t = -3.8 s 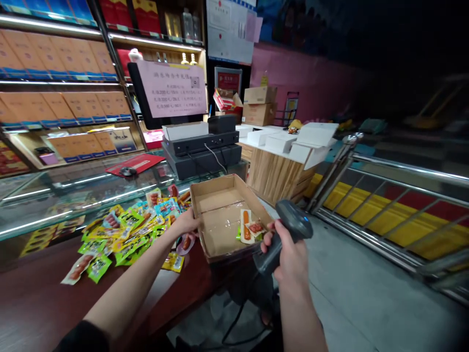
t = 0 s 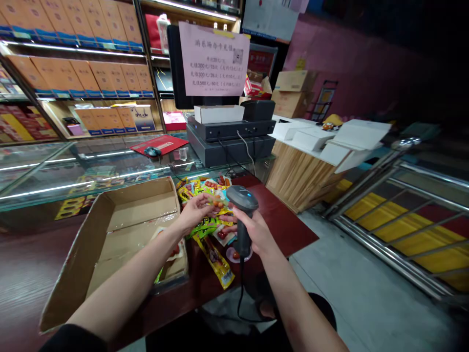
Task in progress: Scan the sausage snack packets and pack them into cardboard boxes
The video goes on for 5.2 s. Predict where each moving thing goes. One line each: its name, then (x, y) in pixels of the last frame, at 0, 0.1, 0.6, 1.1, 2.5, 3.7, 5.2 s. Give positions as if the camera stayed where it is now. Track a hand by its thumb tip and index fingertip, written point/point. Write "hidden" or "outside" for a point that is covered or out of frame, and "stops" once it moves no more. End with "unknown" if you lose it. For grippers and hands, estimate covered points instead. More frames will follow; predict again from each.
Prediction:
handheld barcode scanner: (243, 207) (241, 208) (239, 215) (235, 231) (224, 215) (243, 213) (237, 213)
green snack packet: (213, 202) (213, 204) (214, 202) (213, 202) (128, 225) (104, 258) (104, 258)
left hand: (219, 207)/(214, 202) (217, 205)/(215, 203) (220, 210)/(214, 204) (218, 207)/(210, 201) (129, 198)/(123, 195) (213, 215)/(214, 213) (228, 206)/(221, 201)
right hand: (231, 207)/(229, 202) (230, 207)/(228, 202) (227, 221)/(226, 216) (223, 238)/(223, 240) (210, 224)/(215, 228) (232, 220)/(237, 223) (224, 220)/(231, 224)

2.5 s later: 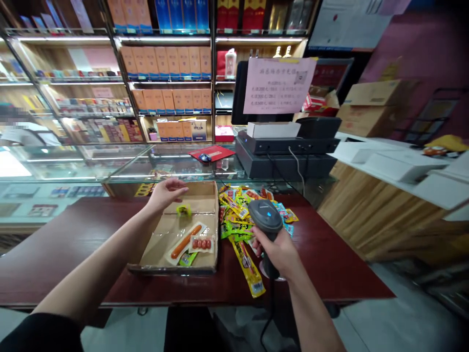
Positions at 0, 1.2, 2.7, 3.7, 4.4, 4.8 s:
handheld barcode scanner: (266, 223) (286, 229) (281, 225) (281, 223) (274, 222) (317, 233)
green snack packet: (184, 210) (166, 229) stops
yellow single sausage packet: hidden hidden (264, 203) (238, 192) (188, 211) (188, 211)
left hand: (191, 189)/(185, 186) (251, 225)/(252, 223) (270, 218)/(263, 212) (246, 198)/(238, 192) (211, 194)/(206, 189) (274, 206)/(267, 202)
right hand: (252, 227)/(255, 233) (272, 232)/(277, 237) (266, 227)/(272, 233) (265, 225)/(270, 236) (256, 225)/(262, 236) (297, 234)/(302, 246)

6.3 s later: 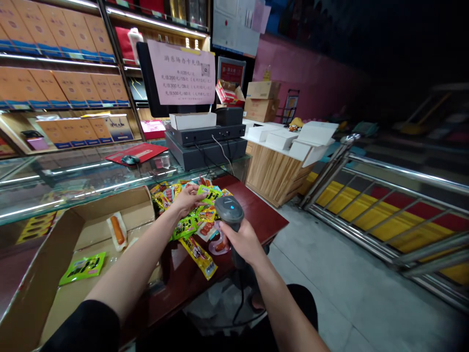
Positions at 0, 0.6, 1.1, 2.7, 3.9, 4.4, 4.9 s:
handheld barcode scanner: (230, 215) (226, 217) (226, 217) (208, 210) (233, 208) (209, 213) (213, 220)
green snack packet with clear back: (208, 195) (215, 194) (213, 196) (91, 264) stops
blue snack packet: hidden hidden hidden hidden (208, 195) (186, 193) (190, 196)
left hand: (210, 195)/(202, 191) (216, 199)/(213, 194) (216, 199)/(215, 194) (133, 198)/(131, 193) (210, 200)/(207, 193) (187, 196)/(183, 193) (191, 201)/(187, 198)
right hand: (218, 223)/(223, 226) (215, 225)/(219, 228) (215, 226)/(220, 231) (195, 221)/(204, 225) (222, 215)/(228, 218) (197, 220)/(201, 223) (203, 228)/(204, 226)

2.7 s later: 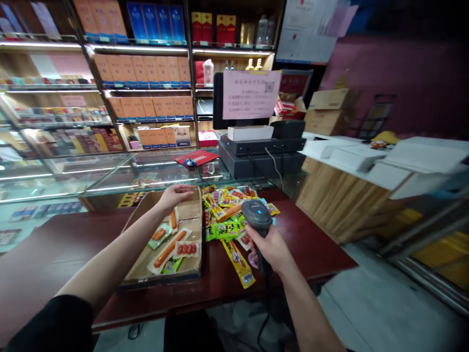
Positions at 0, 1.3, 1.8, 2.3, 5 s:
handheld barcode scanner: (257, 219) (283, 224) (257, 222) (259, 231) (290, 227)
blue snack packet: hidden (254, 205) (232, 198) (236, 202) (165, 225)
left hand: (195, 193)/(192, 189) (256, 210)/(254, 203) (237, 201)/(231, 198) (239, 207)/(234, 203) (252, 206)/(259, 202)
right hand: (244, 225)/(251, 233) (270, 228)/(275, 233) (245, 226)/(247, 230) (249, 234)/(249, 233) (278, 229)/(279, 232)

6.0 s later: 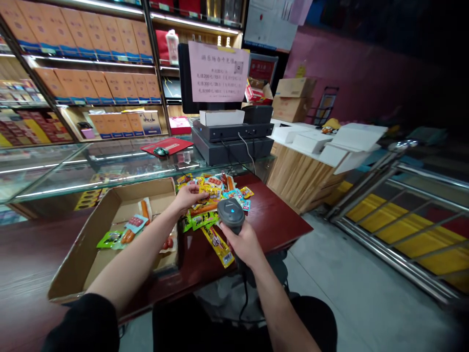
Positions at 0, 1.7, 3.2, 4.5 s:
handheld barcode scanner: (232, 217) hidden (222, 181) (228, 174)
yellow mini sausage packet: (207, 193) (142, 221) stops
small yellow snack packet: hidden hidden (196, 184) (179, 183)
left hand: (213, 195)/(205, 193) (159, 188)/(152, 188) (206, 182)/(203, 184) (191, 178)/(183, 177)

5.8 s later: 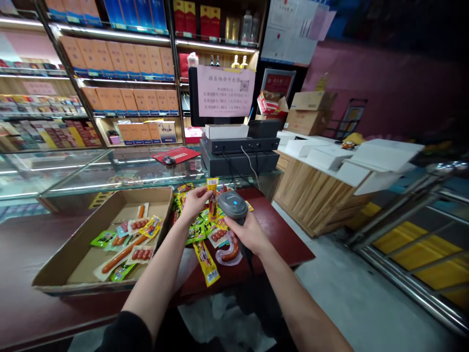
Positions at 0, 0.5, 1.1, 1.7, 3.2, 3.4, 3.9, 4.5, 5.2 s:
handheld barcode scanner: (233, 209) (244, 209) (239, 210) (206, 212) (242, 227) (246, 228) (241, 235) (240, 234) (225, 224)
long yellow sausage packet: (213, 197) (227, 199) (221, 198) (119, 213) (119, 222) stops
green snack packet: hidden hidden hidden (187, 235) (199, 226) (209, 210) (223, 206) (220, 204) (168, 216)
left hand: (215, 191)/(215, 188) (231, 198)/(232, 194) (225, 196)/(225, 197) (121, 189)/(120, 182) (201, 225)/(202, 225) (210, 208)/(204, 208) (220, 201)/(212, 203) (217, 198)/(209, 201) (132, 195)/(127, 199)
right hand: (221, 219)/(229, 220) (233, 218)/(240, 223) (227, 218)/(236, 224) (192, 219)/(201, 226) (231, 234)/(237, 246) (233, 234)/(239, 245) (230, 243)/(234, 249) (229, 241)/(233, 244) (211, 230)/(220, 240)

